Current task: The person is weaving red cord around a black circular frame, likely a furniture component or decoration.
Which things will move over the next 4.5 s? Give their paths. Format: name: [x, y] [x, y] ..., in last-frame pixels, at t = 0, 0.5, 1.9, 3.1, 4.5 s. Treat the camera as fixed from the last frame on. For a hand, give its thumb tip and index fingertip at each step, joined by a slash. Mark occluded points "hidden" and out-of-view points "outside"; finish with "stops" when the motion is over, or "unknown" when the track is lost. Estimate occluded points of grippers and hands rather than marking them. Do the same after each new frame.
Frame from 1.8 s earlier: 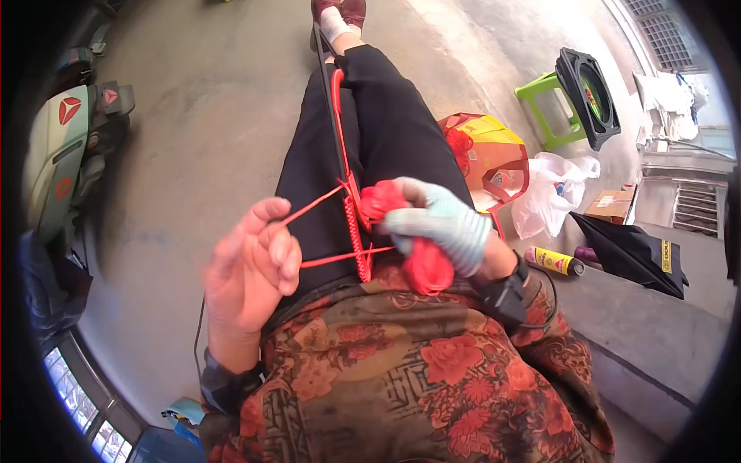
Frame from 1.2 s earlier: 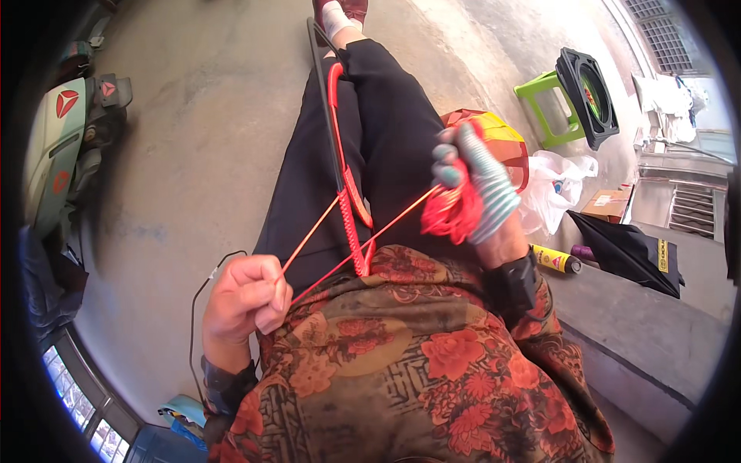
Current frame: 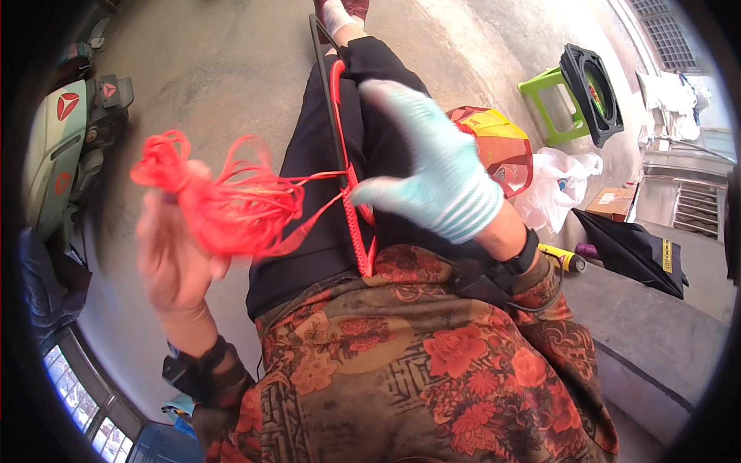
red cord bundle: [220, 203] [257, 196] [465, 171] [399, 225] [460, 152]
left hand: [168, 175]/[192, 152] [268, 198]/[264, 155] [281, 231]/[328, 154] [254, 205]/[271, 201] [261, 167]/[289, 137]
right hand: [360, 190]/[376, 91] [464, 146]/[432, 171] [488, 203]/[468, 130] [368, 246]/[377, 227] [480, 145]/[470, 129]

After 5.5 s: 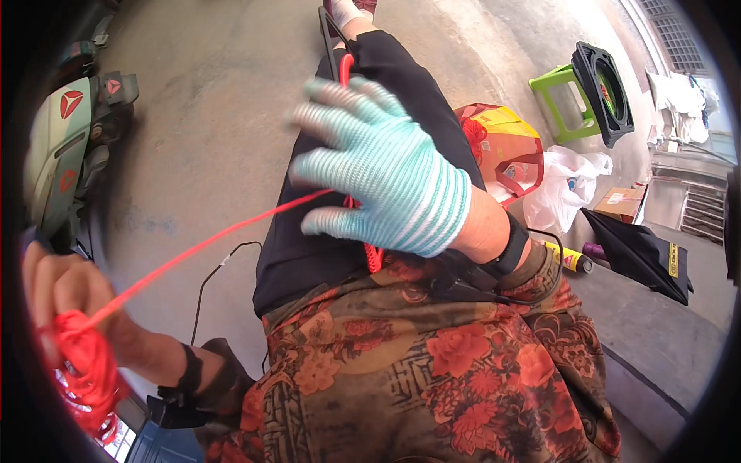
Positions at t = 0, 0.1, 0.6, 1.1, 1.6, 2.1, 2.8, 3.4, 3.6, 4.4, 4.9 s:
red cord bundle: [86, 370] [61, 324] [331, 174] [241, 157] [371, 192] [571, 274] [380, 223] [420, 193] [380, 199] [72, 323] [326, 180]
right hand: [324, 220]/[305, 168] [337, 203]/[337, 188] [532, 212]/[502, 224] [431, 141]/[425, 134] [389, 207]/[405, 194] [598, 228]/[561, 276] [352, 241]/[354, 244] [407, 171]/[417, 151] [376, 200]/[379, 168] [310, 185]/[310, 166] [452, 185]/[431, 207]

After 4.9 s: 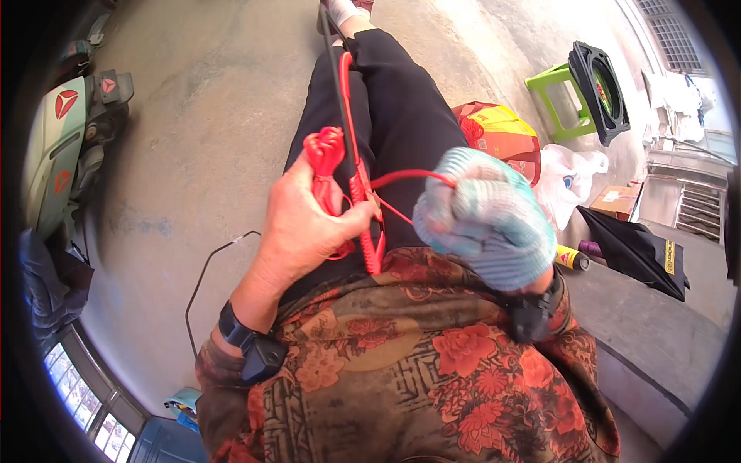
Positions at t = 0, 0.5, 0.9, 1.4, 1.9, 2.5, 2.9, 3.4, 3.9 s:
red cord bundle: [326, 179] [241, 166] [342, 196] [546, 267] [494, 217] [457, 210] [432, 172] [320, 192] [99, 281]
left hand: [371, 204]/[344, 157] [240, 163]/[230, 134] [338, 210]/[340, 188] [287, 164]/[399, 176] [168, 167]/[230, 142] [270, 290]/[275, 301] [313, 174]/[336, 171] [301, 190]/[302, 175] [57, 234]/[75, 187]
right hand: [462, 183]/[439, 206] [416, 145]/[401, 158] [378, 212]/[394, 194] [572, 319]/[562, 256] [485, 161]/[456, 146] [458, 137]/[434, 154] [412, 160]/[418, 159] [404, 173]/[399, 144] [381, 97]/[360, 118]

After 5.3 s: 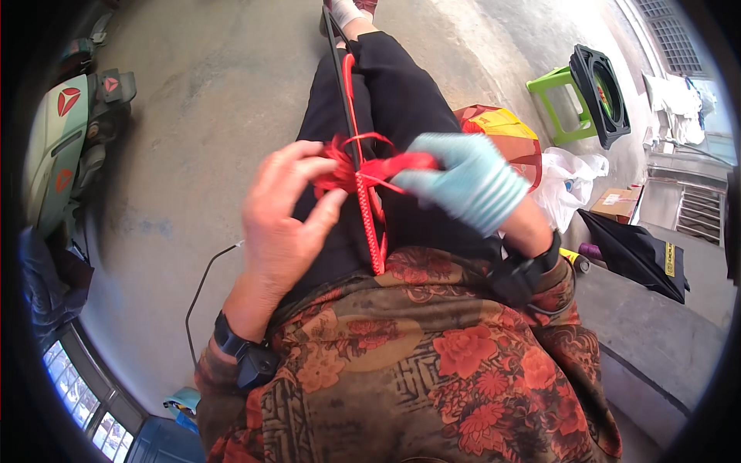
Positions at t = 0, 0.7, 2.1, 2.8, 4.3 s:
red cord bundle: [373, 170] [460, 189] [485, 138] [499, 203] [432, 209]
black frame with red-wrapped ring: [352, 135] [351, 146] [453, 125] [351, 186] [258, 182]
left hand: [332, 193]/[327, 164] [343, 175]/[368, 152] [443, 209]/[438, 160] [439, 215]/[422, 202] [395, 222]/[391, 186]
right hand: [402, 176]/[411, 178] [444, 173]/[441, 162] [514, 100]/[504, 106] [485, 182]/[471, 183] [416, 188]/[399, 210]

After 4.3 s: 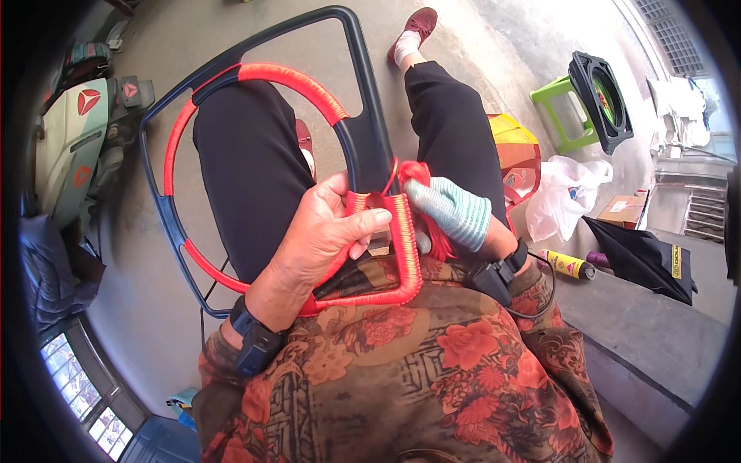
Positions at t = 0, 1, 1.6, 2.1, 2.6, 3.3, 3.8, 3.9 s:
red cord bundle: [426, 206] [515, 184] [439, 211] [465, 202] [380, 242] [401, 214] [561, 147] [552, 149]
black frame with red-wrapped ring: [269, 174] [253, 193] [250, 198] [249, 195] [253, 196] [252, 194] [250, 190] [252, 188]
left hand: [388, 214]/[386, 183] [370, 209]/[364, 193] [378, 211]/[371, 199] [354, 181]/[362, 190] [340, 164]/[369, 164] [325, 159]/[358, 163] [357, 185]/[368, 199] [359, 187]/[371, 203]
right hand: [410, 186]/[397, 208] [502, 157]/[497, 173] [402, 220]/[406, 220] [445, 213]/[442, 193] [376, 240]/[360, 187] [377, 217]/[378, 168] [546, 136]/[546, 132] [530, 138]/[529, 133]

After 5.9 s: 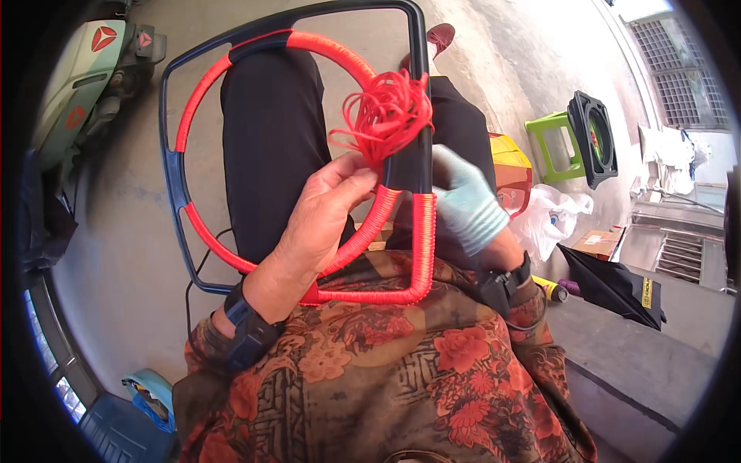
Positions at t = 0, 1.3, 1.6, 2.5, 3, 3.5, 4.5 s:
red cord bundle: [386, 122] [482, 208] [488, 198] [442, 188] [487, 211] [548, 227] [354, 159]
black frame with red-wrapped ring: [289, 156] [278, 157] [282, 155] [279, 159] [294, 154] [301, 141] [290, 151]
left hand: [368, 164]/[385, 159] [376, 189]/[374, 167] [381, 192]/[376, 182] [386, 201]/[367, 189] [386, 181]/[383, 180] [379, 170]/[384, 174] [362, 169]/[355, 146]
right hand: [415, 180]/[408, 172] [463, 202]/[452, 210] [448, 222]/[445, 219] [415, 186]/[421, 197] [498, 170]/[477, 188] [567, 197]/[556, 193] [397, 179]/[399, 127]

